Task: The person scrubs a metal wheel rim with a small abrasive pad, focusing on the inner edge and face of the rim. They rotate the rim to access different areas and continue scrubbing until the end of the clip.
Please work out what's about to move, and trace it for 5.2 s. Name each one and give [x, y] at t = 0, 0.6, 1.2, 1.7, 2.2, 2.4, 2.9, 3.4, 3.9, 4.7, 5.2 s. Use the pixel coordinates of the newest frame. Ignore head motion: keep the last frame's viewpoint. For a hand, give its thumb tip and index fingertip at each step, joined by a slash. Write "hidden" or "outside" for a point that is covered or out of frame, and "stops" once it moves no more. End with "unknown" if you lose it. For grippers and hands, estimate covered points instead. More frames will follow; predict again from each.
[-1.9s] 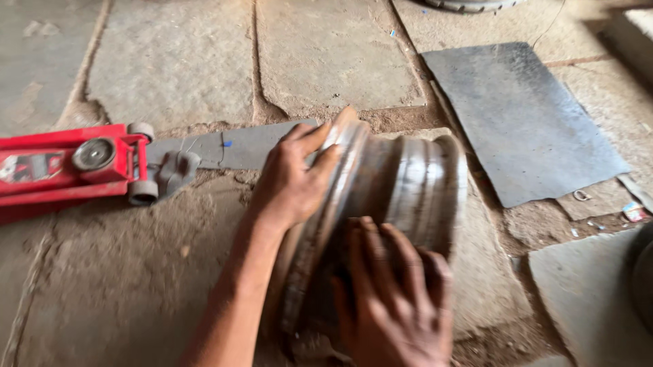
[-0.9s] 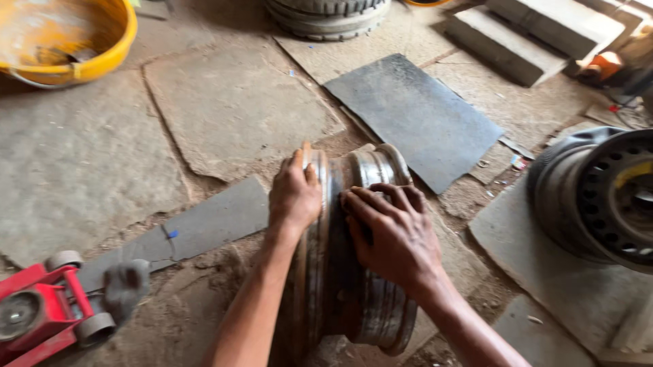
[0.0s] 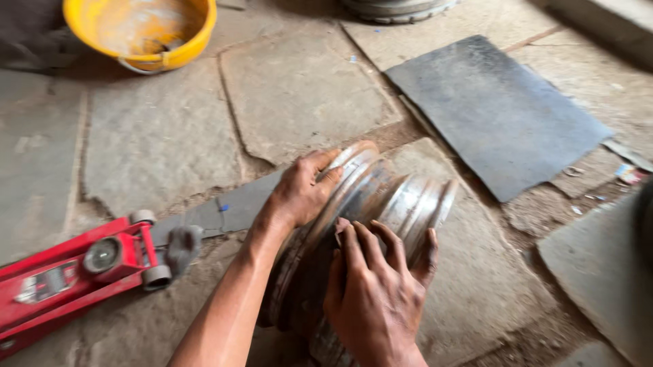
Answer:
silver rusty metal wheel rim: [352, 250] [355, 238] [351, 233] [356, 237] [334, 246] [330, 250] [334, 242] [333, 240] [335, 242] [326, 243] [327, 242]
small abrasive pad: [340, 234] [338, 224] [336, 186] [352, 197] [338, 204] [334, 218] [332, 217] [331, 216] [330, 216] hidden hidden
left hand: [339, 171]/[336, 152] [338, 171]/[335, 157] [346, 151]/[349, 151] [371, 161]/[385, 148] [345, 175]/[354, 161] [338, 177]/[346, 163] [333, 175]/[342, 164] [332, 174]/[342, 164] [341, 171]/[345, 161] [330, 177]/[338, 163] [330, 177]/[337, 163]
right hand: [341, 260]/[347, 229] [340, 248]/[342, 217] [330, 214]/[335, 178] [338, 217]/[362, 190] [327, 223]/[348, 197] [313, 242]/[336, 226] [319, 225]/[339, 193] [308, 236]/[327, 205] [309, 246]/[326, 220] [335, 227]/[353, 203] [325, 238]/[342, 208]

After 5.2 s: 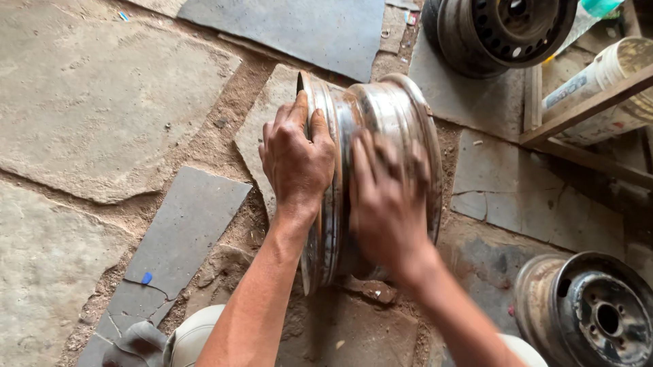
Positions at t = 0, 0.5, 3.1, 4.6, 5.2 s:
left hand: [318, 116]/[303, 99] [318, 113]/[305, 98] [48, 259]/[32, 231] [328, 146]/[310, 121] [333, 152]/[315, 124]
right hand: [367, 178]/[360, 138] [355, 162]/[360, 127] [351, 173]/[365, 132] [357, 115]/[350, 98] [371, 170]/[365, 135]

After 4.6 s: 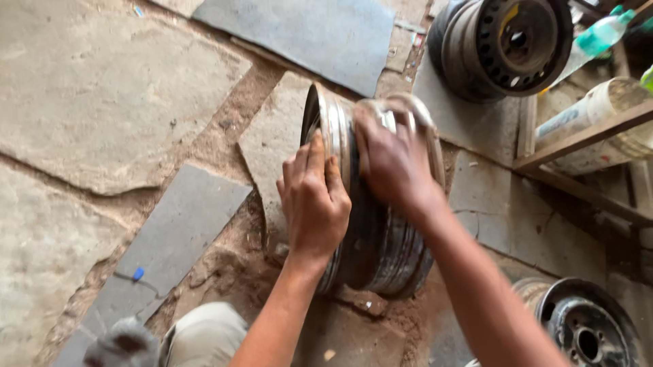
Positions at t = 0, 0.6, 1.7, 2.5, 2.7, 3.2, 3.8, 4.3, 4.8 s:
silver rusty metal wheel rim: [367, 192] [371, 186] [364, 189] [365, 181] [368, 186] [368, 192] [366, 178] [368, 176] [366, 172]
small abrasive pad: hidden [367, 156] hidden hidden hidden hidden [383, 161] hidden hidden
left hand: [334, 157]/[317, 131] [338, 163]/[322, 135] [333, 164]/[319, 138] [335, 158]/[320, 132] [338, 154]/[322, 129] [337, 152]/[325, 130] [344, 150]/[328, 127] [345, 148]/[328, 122] [350, 146]/[333, 120]
right hand: [363, 129]/[357, 111] [374, 184]/[370, 149] [363, 135]/[358, 115] [373, 152]/[365, 117] [364, 128]/[358, 101] [374, 163]/[367, 120] [382, 198]/[388, 172] [388, 140]/[395, 139] [393, 136]/[394, 125]

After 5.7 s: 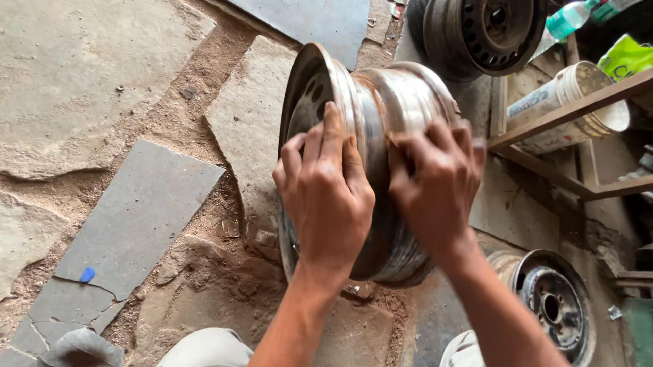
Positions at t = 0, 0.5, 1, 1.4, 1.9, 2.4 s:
silver rusty metal wheel rim: [367, 168] [367, 171] [361, 180] [373, 186] [378, 185] [377, 180]
small abrasive pad: [392, 141] [386, 133] [375, 158] [365, 179] hidden hidden
left hand: [353, 138]/[329, 103] [347, 147]/[328, 112] [338, 147]/[317, 111] [338, 148]/[323, 122] [332, 152]/[317, 124] [336, 140]/[320, 112]
right hand: [394, 147]/[401, 142] [387, 140]/[393, 130] [375, 146]/[377, 131] [376, 182]/[378, 168] [361, 207]/[368, 185] [359, 199]/[360, 179]

